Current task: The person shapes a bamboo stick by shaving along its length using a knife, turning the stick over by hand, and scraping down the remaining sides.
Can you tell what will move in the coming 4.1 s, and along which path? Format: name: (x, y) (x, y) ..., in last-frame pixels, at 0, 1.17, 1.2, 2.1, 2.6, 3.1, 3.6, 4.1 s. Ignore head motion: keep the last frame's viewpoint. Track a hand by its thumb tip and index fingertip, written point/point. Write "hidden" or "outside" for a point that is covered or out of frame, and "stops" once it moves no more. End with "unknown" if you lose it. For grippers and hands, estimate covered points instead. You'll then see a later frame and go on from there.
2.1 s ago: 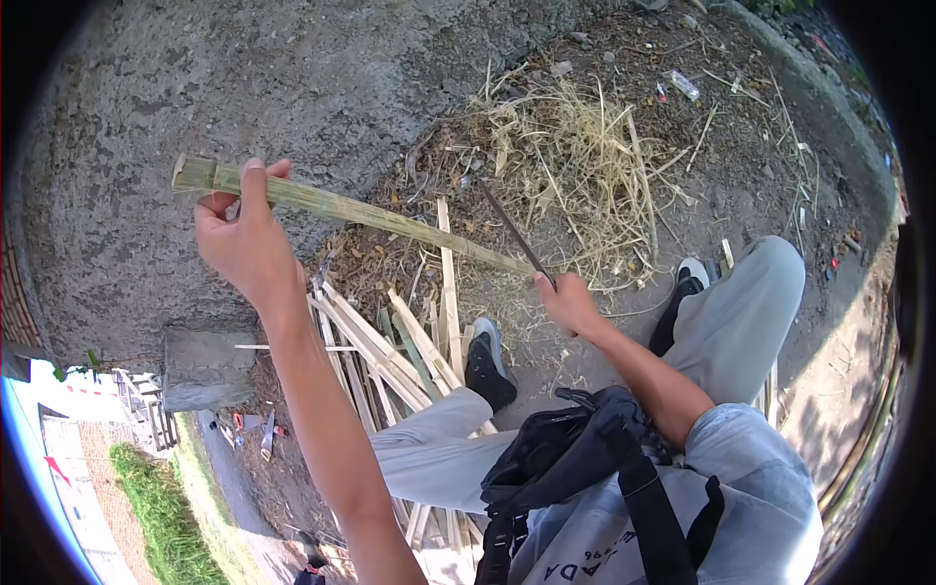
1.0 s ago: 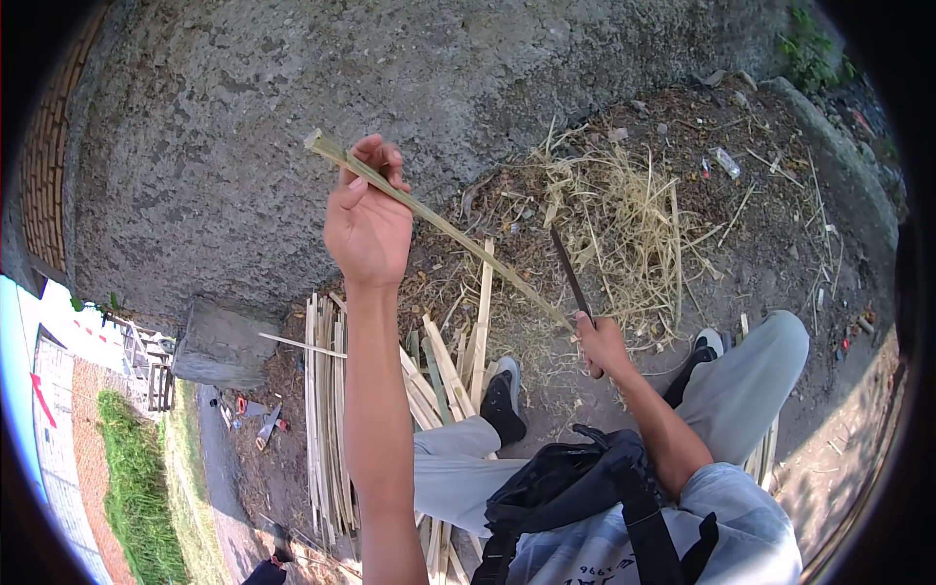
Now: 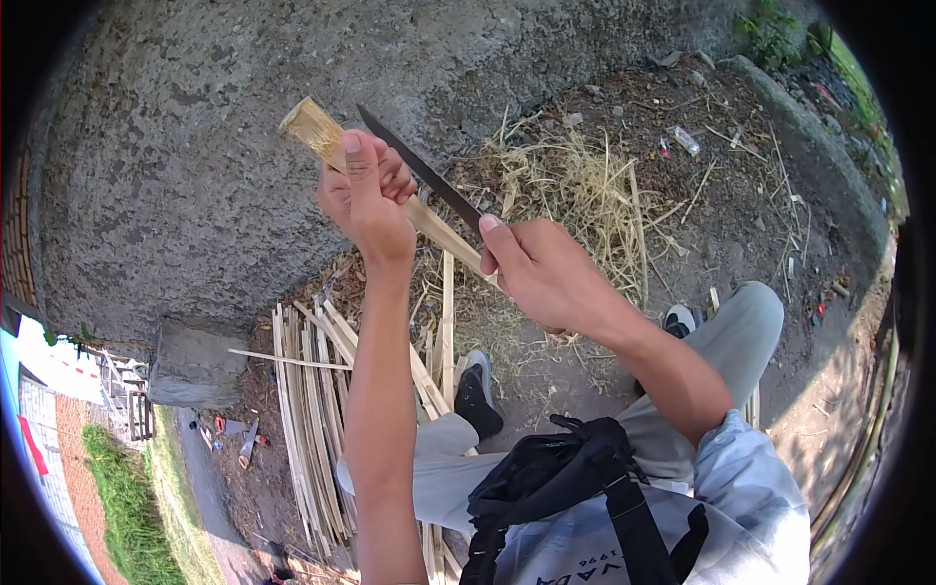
long flat bamboo strip with one green side: (424, 219) (442, 243) (443, 248) (444, 250) (442, 250) (442, 260) (445, 257) (439, 241)
long dark-bladed knife: (456, 202) (461, 228) (461, 232) (462, 222) (494, 269) (490, 259) (482, 249) (506, 281)
left hand: (339, 130)/(377, 149) (346, 145)/(389, 151) (342, 148)/(387, 154) (367, 144)/(387, 157) (381, 141)/(398, 175) (407, 145)/(407, 175) (398, 129)/(398, 167) (394, 135)/(394, 165)
right hand: (492, 214)/(505, 273) (485, 241)/(489, 280) (485, 246)/(489, 283) (480, 258)/(484, 284) (505, 287)/(510, 303) (509, 288)/(515, 310) (498, 284)/(508, 302) (520, 305)/(530, 318)

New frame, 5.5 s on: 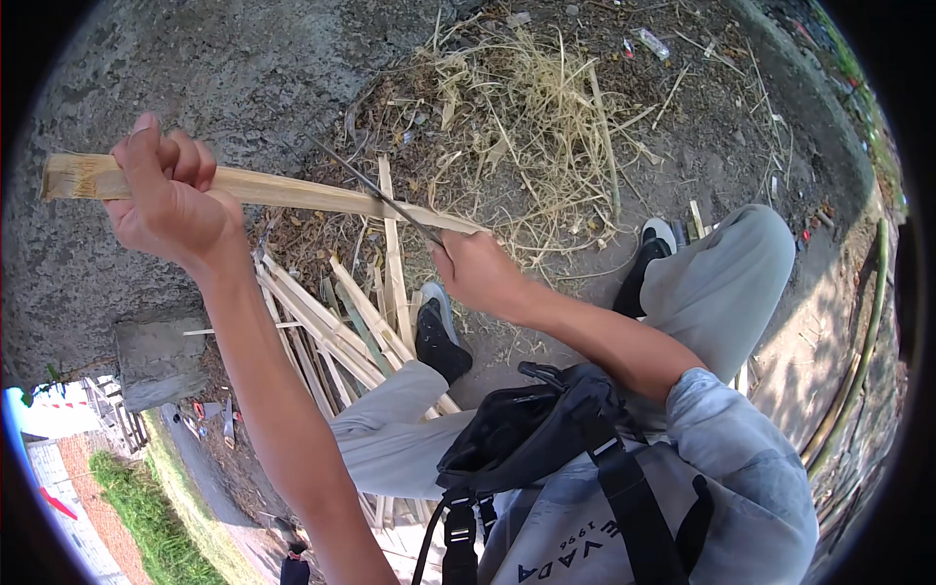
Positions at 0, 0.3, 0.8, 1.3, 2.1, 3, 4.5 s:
long flat bamboo strip with one green side: (285, 192) (286, 198) (291, 194) (291, 201) (293, 219) (285, 217) (284, 222)
long dark-bladed knife: (405, 215) (472, 239) (477, 235) (481, 238) (510, 260) (523, 265) (477, 238)
left hand: (150, 106)/(152, 166) (152, 131)/(157, 185) (168, 105)/(164, 185) (162, 114)/(154, 201) (150, 156)/(152, 229) (146, 167)/(145, 222) (121, 177)/(167, 225)
right hand: (443, 246)/(457, 251) (482, 263)/(494, 269) (486, 256)/(491, 261) (489, 258)/(495, 262) (520, 280)/(525, 283) (529, 283)/(533, 281) (486, 248)/(492, 246)

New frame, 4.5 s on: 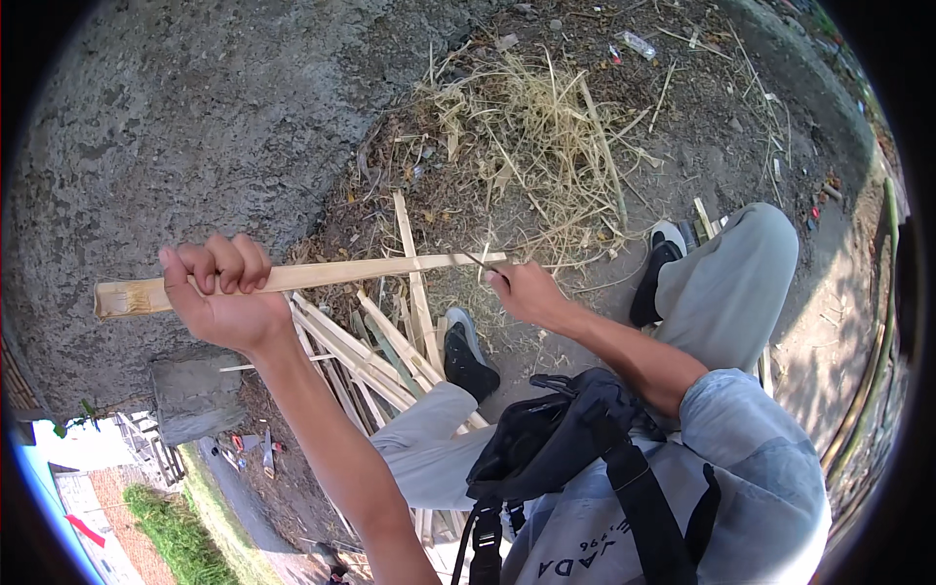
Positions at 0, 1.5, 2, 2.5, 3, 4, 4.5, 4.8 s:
long flat bamboo strip with one green side: (304, 275) (313, 293) (308, 294) (307, 285) (305, 290) (302, 280) (299, 292) (297, 302)
long dark-bladed knife: (484, 266) (483, 291) (493, 274) (494, 275) (503, 274) (530, 284) (535, 300) (477, 260)
left hand: (162, 247)/(206, 284) (164, 290)/(197, 316) (167, 288)/(204, 313) (163, 275)/(200, 302) (166, 277)/(206, 299) (176, 242)/(211, 275) (171, 277)/(205, 304) (172, 290)/(209, 319)
right hand: (492, 274)/(499, 271) (487, 295)/(500, 303) (496, 282)/(507, 297) (500, 285)/(510, 303) (504, 286)/(516, 297) (533, 286)/(541, 296) (532, 301)/(539, 305) (497, 291)/(504, 279)

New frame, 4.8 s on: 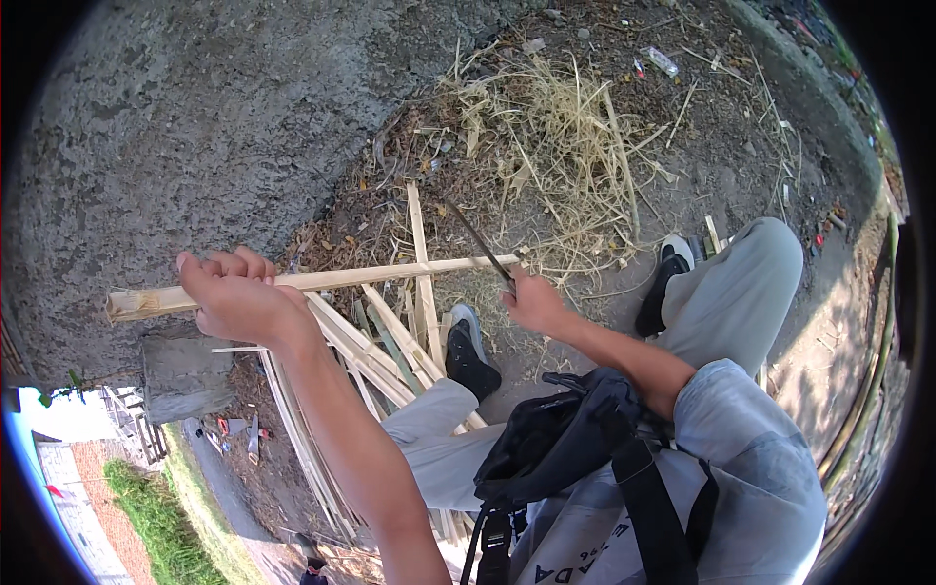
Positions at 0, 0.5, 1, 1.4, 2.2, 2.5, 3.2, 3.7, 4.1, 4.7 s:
long flat bamboo strip with one green side: (319, 279) (315, 244) (339, 253) (352, 259) (340, 271) (340, 278) (333, 262) (343, 250) (346, 248) (345, 271)
long dark-bladed knife: (491, 257) (526, 237) (489, 273) (496, 274) (484, 292) (495, 286) (523, 278) (511, 275) (494, 265) (513, 274)
left hand: (182, 254)/(221, 289) (206, 197)/(234, 190) (210, 202)/(238, 235) (206, 220)/(232, 254) (195, 250)/(223, 287) (222, 235)/(229, 275) (239, 209)/(240, 252) (258, 186)/(251, 230) (234, 193)/(224, 220) (220, 235)/(215, 256)
right hand: (509, 290)/(516, 279) (541, 251)/(575, 262) (498, 286)/(522, 293) (502, 287)/(521, 298) (499, 303)/(515, 316) (507, 301)/(523, 313) (526, 290)/(540, 314) (499, 275)/(524, 295) (498, 270)/(518, 293) (519, 288)/(534, 308)

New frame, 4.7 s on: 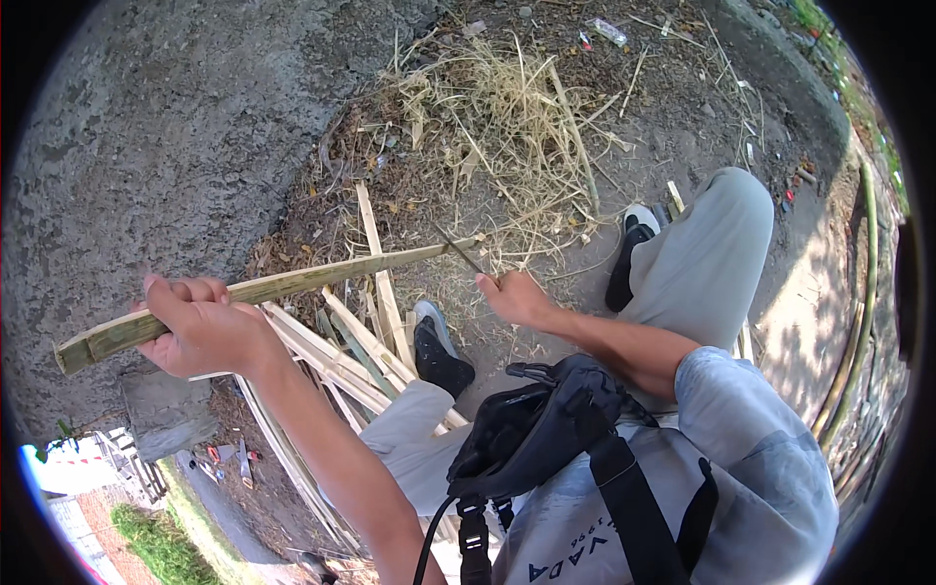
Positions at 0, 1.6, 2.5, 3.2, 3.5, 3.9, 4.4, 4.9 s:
long flat bamboo strip with one green side: (281, 284) (290, 299) (286, 310) (291, 307) (289, 308) (288, 312) (296, 314) (296, 321)
long dark-bladed knife: (471, 262) (480, 277) (500, 269) (456, 287) (433, 298) (439, 291) (445, 294) (485, 274)
left hand: (151, 264)/(150, 287) (145, 303)/(164, 340) (140, 326)/(159, 346) (183, 356)/(167, 359) (181, 355)/(163, 355) (190, 364)/(169, 360) (202, 377)/(177, 369) (205, 381)/(178, 372)
right hand: (478, 276)/(498, 295) (486, 287)/(500, 296) (498, 278)/(515, 293) (469, 295)/(484, 307) (457, 302)/(476, 310) (460, 294)/(474, 305) (469, 306)/(483, 313) (484, 283)/(499, 299)

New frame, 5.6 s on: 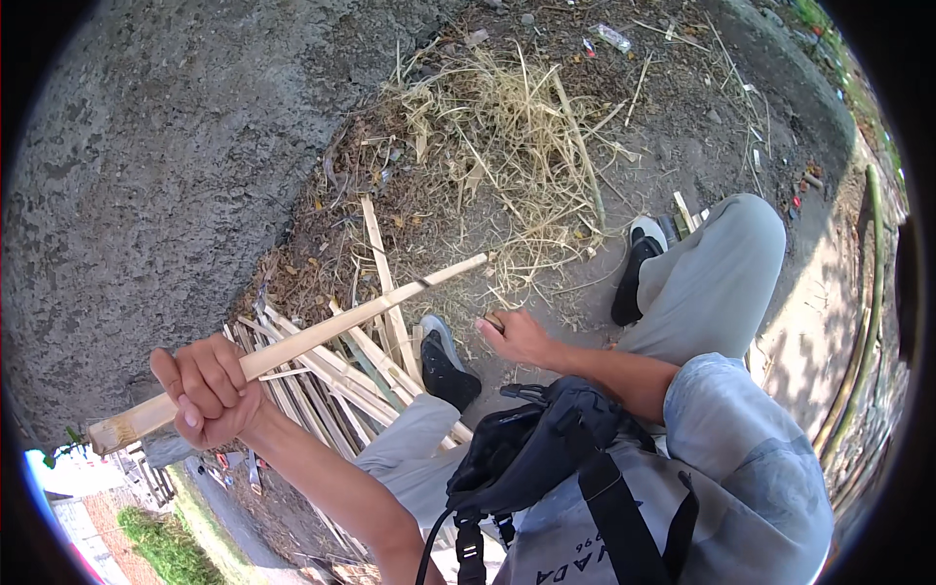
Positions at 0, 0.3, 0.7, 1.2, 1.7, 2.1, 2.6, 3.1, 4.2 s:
long flat bamboo strip with one green side: (298, 344) (292, 338) (300, 349) (303, 344) (303, 351) (304, 362) (305, 363) (304, 367) (247, 322)
long dark-bladed knife: (465, 307) (443, 311) (435, 314) (418, 320) (471, 303) (440, 328) (489, 304) (463, 304) (437, 271)
left hand: (200, 401)/(182, 395) (189, 394)/(188, 381) (179, 395)/(191, 392) (148, 384)/(187, 389) (150, 400)/(199, 394) (155, 443)/(188, 407) (163, 444)/(184, 388) (169, 454)/(195, 415) (143, 360)/(197, 293)
right hand: (481, 319)/(496, 327) (460, 321)/(473, 327) (453, 324)/(469, 330) (455, 337)/(474, 342) (478, 314)/(494, 330) (459, 337)/(473, 343) (480, 311)/(497, 328) (479, 312)/(498, 340) (469, 296)/(474, 310)

